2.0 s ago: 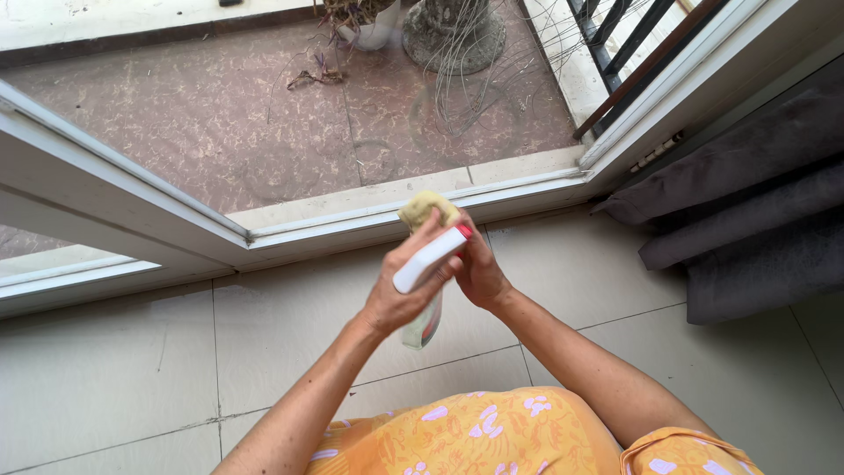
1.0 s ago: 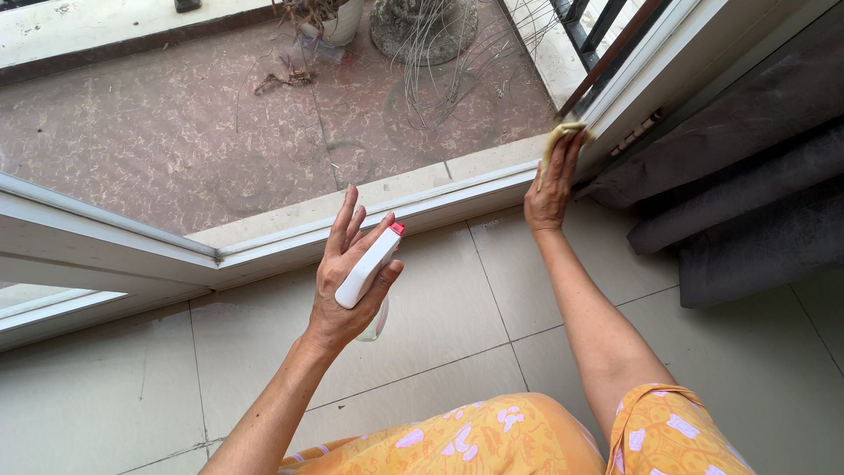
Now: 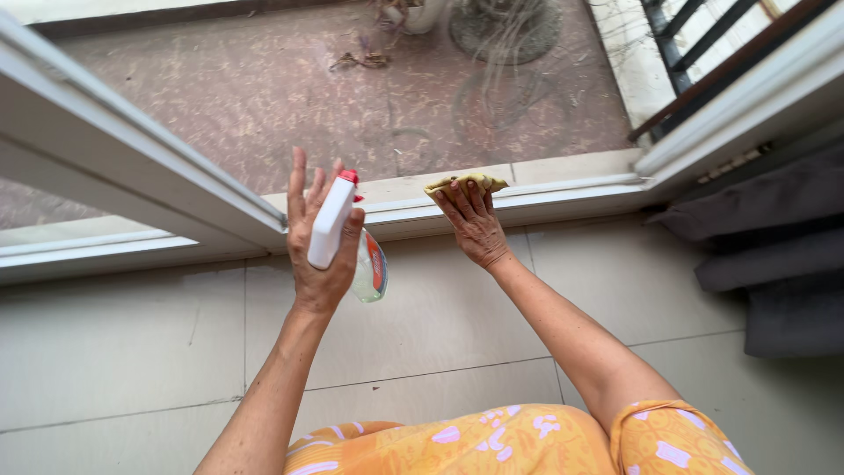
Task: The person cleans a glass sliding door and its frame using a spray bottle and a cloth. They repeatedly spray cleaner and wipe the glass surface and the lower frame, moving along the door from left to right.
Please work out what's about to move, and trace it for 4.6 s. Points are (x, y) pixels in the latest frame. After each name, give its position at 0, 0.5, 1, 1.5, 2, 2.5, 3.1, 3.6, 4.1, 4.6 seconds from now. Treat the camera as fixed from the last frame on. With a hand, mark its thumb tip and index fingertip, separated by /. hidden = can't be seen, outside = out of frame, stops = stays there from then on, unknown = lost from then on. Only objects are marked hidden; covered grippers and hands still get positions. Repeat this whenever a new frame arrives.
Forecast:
spray bottle with white and red trigger head: (343, 235) (240, 242) (235, 242) (251, 245) (358, 239) (401, 244) (393, 245) (344, 246) (296, 247) (224, 259)
yellow cleaning cloth: (466, 186) (387, 184) (317, 193) (365, 195) (491, 172) (602, 159) (666, 152) (631, 184) (518, 199) (386, 226)
left hand: (364, 207)/(358, 182) (242, 197)/(218, 175) (236, 202)/(207, 182) (254, 205)/(229, 185) (386, 216)/(361, 178) (437, 232)/(423, 191) (428, 234)/(414, 194) (376, 230)/(360, 192) (322, 222)/(301, 186) (234, 223)/(209, 196)
right hand: (461, 212)/(437, 193) (396, 206)/(349, 197) (325, 226)/(285, 214) (379, 222)/(342, 216) (496, 188)/(456, 189) (577, 182)/(584, 158) (632, 177)/(682, 156) (619, 212)/(638, 181) (523, 222)/(521, 209) (378, 251)/(390, 215)

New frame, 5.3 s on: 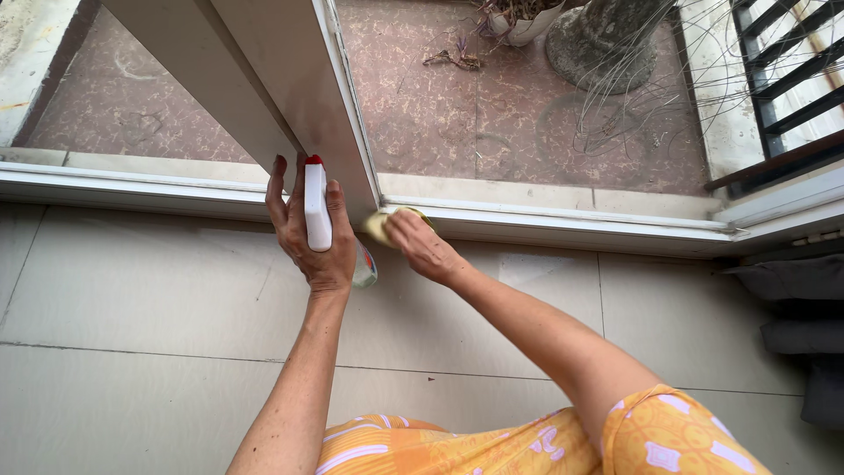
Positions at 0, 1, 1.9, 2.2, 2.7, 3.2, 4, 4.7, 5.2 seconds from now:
spray bottle with white and red trigger head: (323, 220) (407, 229) (539, 252) (563, 259) (563, 265) (525, 243) (396, 224) (294, 254) hidden
yellow cleaning cloth: (388, 226) (451, 217) (644, 239) (702, 247) (674, 260) (561, 247) (416, 231) (335, 197) (332, 123)
left hand: (333, 183)/(315, 162) (431, 202)/(411, 168) (572, 246)/(567, 206) (599, 260)/(594, 221) (598, 268)/(597, 225) (559, 240)/(557, 197) (418, 191)/(398, 155) (325, 214)/(280, 171) unknown
right hand: (402, 243)/(382, 223) (463, 248)/(446, 237) (663, 273)/(636, 259) (696, 277)/(684, 254) (682, 253)/(697, 246) (575, 243)/(583, 239) (434, 223)/(432, 219) (357, 194)/(352, 182) (366, 116)/(353, 113)

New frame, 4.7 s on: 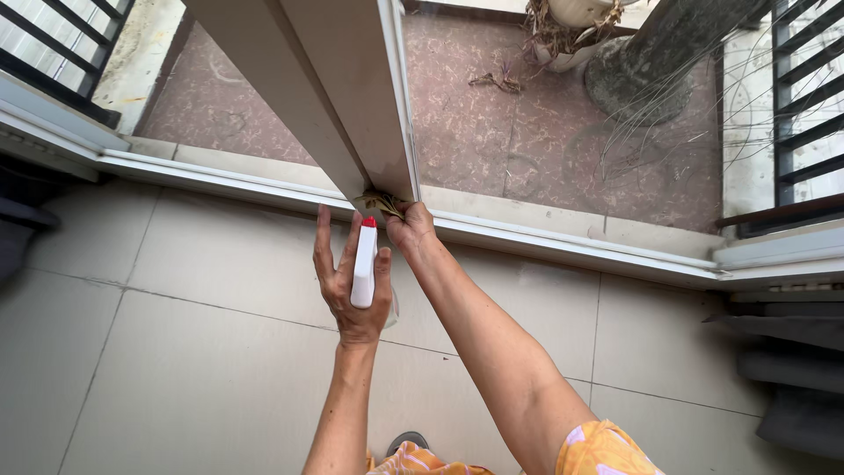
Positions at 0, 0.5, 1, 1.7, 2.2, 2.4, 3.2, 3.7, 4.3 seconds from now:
spray bottle with white and red trigger head: (365, 269) (265, 274) hidden hidden hidden hidden hidden hidden hidden
yellow cleaning cloth: (381, 205) (390, 163) (373, 79) outside hidden hidden hidden hidden hidden
left hand: (387, 247)/(360, 214) (319, 231)/(264, 163) unknown
right hand: (399, 204)/(395, 193) (415, 161)/(405, 155) (404, 70)/(389, 70) outside unknown

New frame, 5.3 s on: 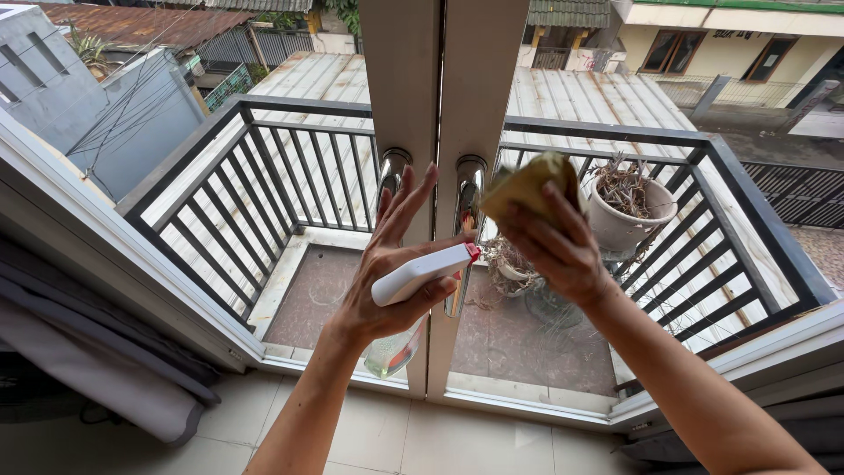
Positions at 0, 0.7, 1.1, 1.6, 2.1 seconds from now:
spray bottle with white and red trigger head: (409, 301) (391, 280) (386, 239) (383, 139) outside
yellow cleaning cloth: (531, 189) (480, 99) outside outside outside
left hand: (456, 283)/(469, 246) (445, 262)/(472, 216) (440, 186)/(477, 153) (452, 12)/(447, 44) outside
right hand: (517, 240)/(503, 229) (473, 145)/(458, 129) (473, 26)/outside outside outside

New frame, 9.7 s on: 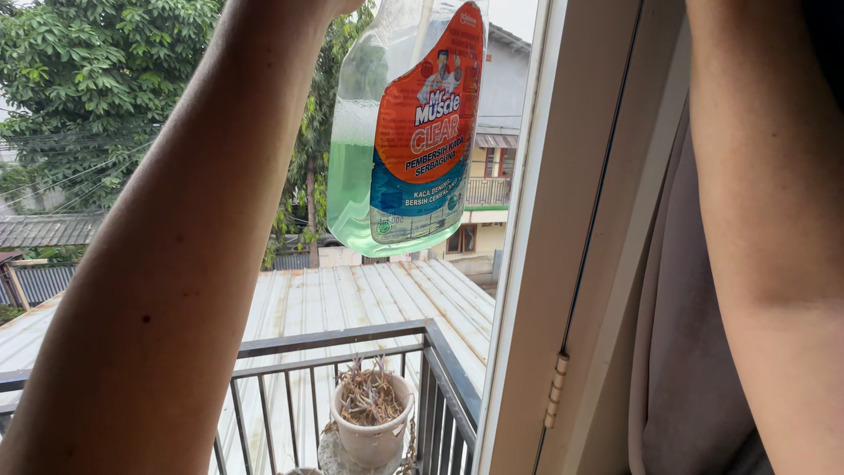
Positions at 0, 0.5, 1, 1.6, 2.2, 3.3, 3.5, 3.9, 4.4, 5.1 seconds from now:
spray bottle with white and red trigger head: hidden hidden (470, 252) (454, 299) (441, 347) (444, 465) outside outside outside outside
yellow cleaning cloth: hidden hidden (618, 73) (594, 65) (585, 144) (551, 285) (547, 302) (538, 345) (528, 395) (518, 449)

